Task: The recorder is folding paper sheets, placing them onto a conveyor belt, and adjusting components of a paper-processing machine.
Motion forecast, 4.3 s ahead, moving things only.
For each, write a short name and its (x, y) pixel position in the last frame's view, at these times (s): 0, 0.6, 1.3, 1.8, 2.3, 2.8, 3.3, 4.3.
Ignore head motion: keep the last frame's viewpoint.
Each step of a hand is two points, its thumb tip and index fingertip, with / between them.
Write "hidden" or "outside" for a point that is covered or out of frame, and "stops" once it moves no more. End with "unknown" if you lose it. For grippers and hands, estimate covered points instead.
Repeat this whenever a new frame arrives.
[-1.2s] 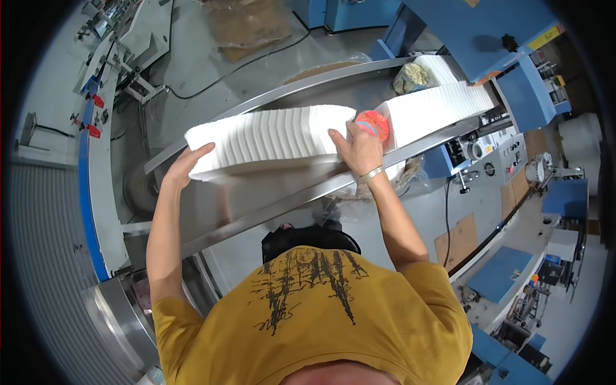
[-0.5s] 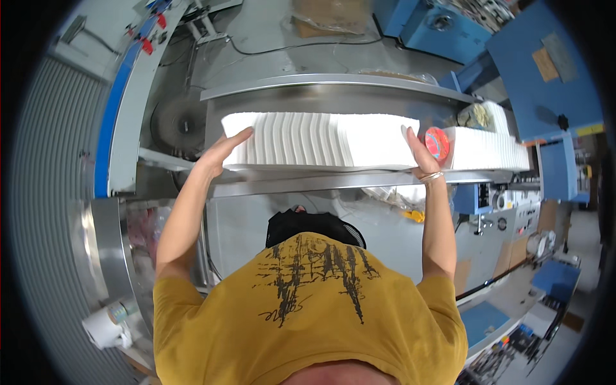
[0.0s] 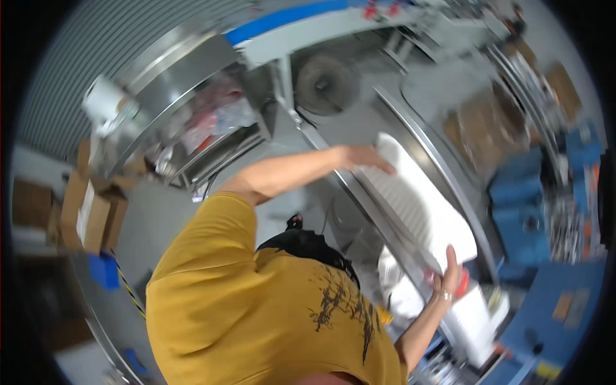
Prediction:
long stack of folded white paper: (420, 204) (232, 76) (175, 79) (168, 77) (172, 70) (174, 71) (177, 56) (170, 62)
small can with orange top: hidden (114, 108) (124, 104) (129, 102) (119, 102) stops
left hand: (385, 172)/(387, 163) (187, 84)/(194, 80) (133, 89)/(124, 100) (131, 101)/(129, 102) (181, 90)/(180, 91) (181, 67)/(180, 70) (212, 51)/(208, 44) (205, 55)/(203, 45)
right hand: (450, 247)/(454, 245) (279, 66)/(294, 62) (205, 53)/(210, 48) (195, 56)/(200, 53) (216, 38)/(213, 48) (218, 46)/(217, 49) (222, 47)/(216, 44) (264, 24)/(272, 17)

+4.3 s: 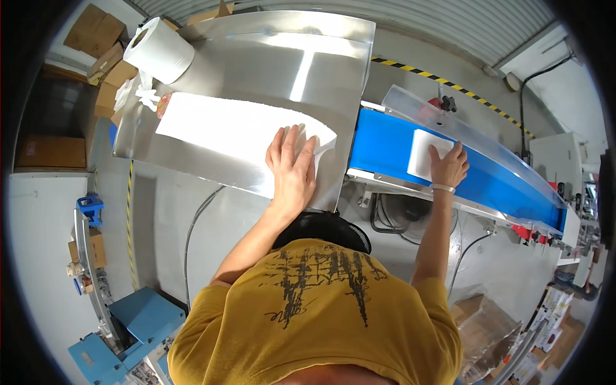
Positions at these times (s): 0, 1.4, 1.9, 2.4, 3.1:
long stack of folded white paper: (245, 130) (241, 126) (234, 125) (231, 125) (224, 122)
small white paper bundle: (429, 156) (539, 206) (539, 206) hidden hidden
small white paper bundle: hidden (448, 163) (494, 184) stops
small white paper bundle: hidden hidden (370, 148) (459, 166) (459, 166)
small white paper bundle: hidden hidden hidden (313, 140) (454, 162)
left hand: (306, 160)/(315, 141) (302, 157)/(311, 140) (296, 155)/(297, 134) (295, 156)/(303, 136) (287, 155)/(291, 137)
right hand: (433, 145)/(451, 143) (416, 147)/(435, 132) (388, 136)/(394, 139) (328, 152)/(323, 128) (321, 148)/(317, 119)

